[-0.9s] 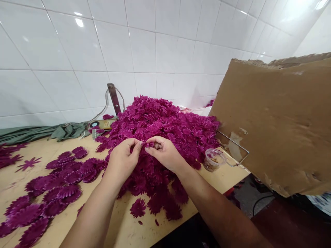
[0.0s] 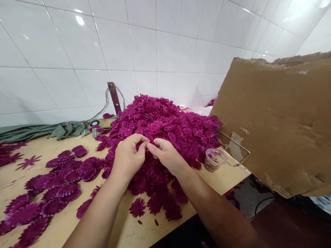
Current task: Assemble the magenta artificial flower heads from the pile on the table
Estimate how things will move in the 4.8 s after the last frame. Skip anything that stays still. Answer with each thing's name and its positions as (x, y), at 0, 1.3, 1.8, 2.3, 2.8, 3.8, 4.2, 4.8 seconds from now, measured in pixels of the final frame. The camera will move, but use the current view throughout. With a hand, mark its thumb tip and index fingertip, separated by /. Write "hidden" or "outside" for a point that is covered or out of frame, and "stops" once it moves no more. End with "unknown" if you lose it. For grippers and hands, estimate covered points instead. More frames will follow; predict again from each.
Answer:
magenta fabric petal stack: (150, 142) (155, 145) (157, 140) (151, 140) (160, 140) (154, 145) (155, 141) (149, 146)
left hand: (147, 142)/(149, 144) (129, 130)/(127, 123) (157, 146)/(156, 140) (146, 141)/(149, 142) (155, 138)/(156, 141) (138, 139)/(144, 136) (156, 143)/(153, 149) (145, 145)/(143, 144)
right hand: (146, 143)/(154, 150) (152, 149)/(154, 145) (154, 139)/(161, 149) (148, 142)/(158, 150) (160, 128)/(160, 145) (154, 144)/(155, 153) (151, 143)/(157, 150) (150, 146)/(156, 147)

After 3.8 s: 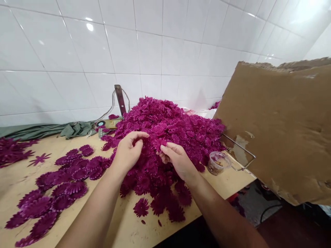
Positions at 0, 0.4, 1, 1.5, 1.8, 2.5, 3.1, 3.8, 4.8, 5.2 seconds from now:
magenta fabric petal stack: (159, 146) (160, 142) (154, 147) (134, 135) (133, 124) (93, 166) hidden hidden hidden hidden
magenta fabric petal stack: hidden hidden hidden hidden hidden hidden hidden (223, 154) (226, 141) (160, 160)
left hand: (144, 139)/(149, 137) (161, 144)/(158, 150) (151, 145)/(148, 144) (128, 132)/(132, 134) (130, 129)/(133, 120) (95, 165)/(96, 159) (101, 159)/(104, 150) (165, 210)/(168, 209) (169, 196)/(174, 194) (154, 180)/(156, 173)
right hand: (159, 145)/(160, 153) (156, 143)/(162, 150) (155, 146)/(161, 148) (158, 148)/(166, 154) (167, 128)/(169, 121) (167, 145)/(166, 145) (144, 160)/(144, 170) (222, 150)/(226, 156) (221, 140)/(221, 144) (162, 155)/(165, 164)

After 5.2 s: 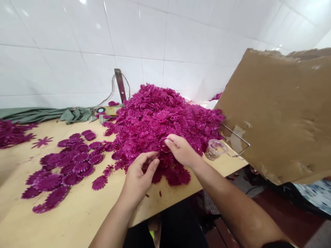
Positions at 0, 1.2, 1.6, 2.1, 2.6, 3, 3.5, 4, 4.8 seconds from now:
magenta fabric petal stack: (163, 144) (149, 138) (155, 135) (164, 133) (164, 128) (163, 129) (168, 131) (164, 130) (167, 132)
left hand: (158, 160)/(159, 156) (145, 143)/(143, 139) (153, 136)/(156, 138) (136, 121)/(138, 115) (164, 133)/(164, 127) (162, 127)/(165, 129) (144, 121)/(150, 119) (162, 131)/(165, 124) (137, 118)/(138, 113)
right hand: (165, 140)/(168, 147) (152, 134)/(157, 142) (156, 130)/(159, 141) (164, 132)/(162, 132) (163, 122)/(167, 134) (163, 126)/(165, 135) (167, 129)/(170, 136) (164, 128)/(163, 133) (167, 131)/(170, 138)

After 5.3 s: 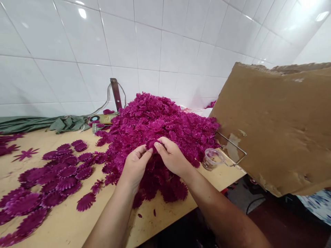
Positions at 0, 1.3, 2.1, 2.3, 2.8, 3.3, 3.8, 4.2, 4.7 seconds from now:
magenta fabric petal stack: (152, 145) (141, 148) (141, 149) (143, 148) (151, 142) (146, 144) (149, 145) (150, 145) (141, 151)
left hand: (158, 147)/(155, 147) (146, 148)/(147, 151) (138, 144)/(145, 157) (137, 144)/(151, 155) (143, 148)/(145, 147) (147, 150)/(144, 141) (155, 155)/(151, 145) (149, 150)/(153, 152) (139, 144)/(138, 150)
right hand: (153, 143)/(154, 150) (146, 146)/(147, 152) (136, 160)/(133, 151) (141, 154)/(135, 147) (151, 139)/(145, 139) (146, 139)/(151, 148) (144, 140)/(152, 149) (151, 141)/(157, 151) (145, 157)/(150, 163)

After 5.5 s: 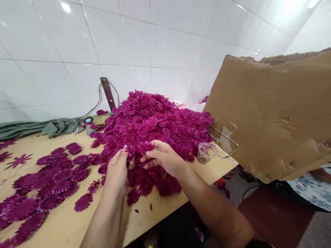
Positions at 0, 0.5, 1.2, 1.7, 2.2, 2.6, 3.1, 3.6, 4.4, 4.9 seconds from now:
magenta fabric petal stack: (136, 149) (143, 150) (136, 150) (115, 148) (128, 138) (122, 133) (124, 133) (128, 148) (122, 138) (120, 144)
left hand: (133, 145)/(130, 156) (145, 153)/(144, 154) (138, 153)/(138, 146) (112, 144)/(107, 143) (128, 139)/(125, 137) (126, 132)/(124, 130) (121, 126)/(126, 140) (132, 142)/(132, 141) (121, 132)/(124, 148) (128, 139)/(123, 148)
right hand: (143, 154)/(146, 150) (142, 148)/(148, 153) (133, 147)/(143, 157) (134, 127)/(143, 141) (129, 133)/(143, 142) (142, 113)/(148, 111) (121, 137)/(121, 133) (148, 105)/(148, 107) (122, 140)/(124, 141) (136, 122)/(139, 111)

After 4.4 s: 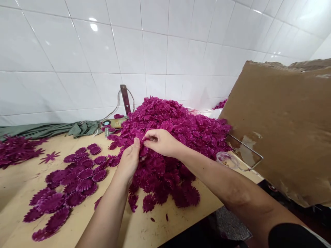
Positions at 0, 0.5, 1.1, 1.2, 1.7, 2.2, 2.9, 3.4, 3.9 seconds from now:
magenta fabric petal stack: (142, 143) (140, 149) (142, 149) (140, 150) (137, 150) (138, 150) (140, 151) (143, 148) (142, 147)
left hand: (143, 137)/(143, 153) (148, 144)/(142, 152) (152, 148)/(148, 147) (149, 147)/(144, 148) (136, 141)/(140, 154) (146, 149)/(142, 154) (147, 148)/(145, 158) (145, 148)/(141, 157) (144, 147)/(142, 155)
right hand: (141, 145)/(143, 146) (153, 127)/(155, 116) (155, 122)/(151, 124) (159, 120)/(157, 116) (137, 151)/(138, 150) (152, 125)/(151, 118) (153, 126)/(151, 128) (140, 155)/(138, 145) (141, 143)/(144, 148)

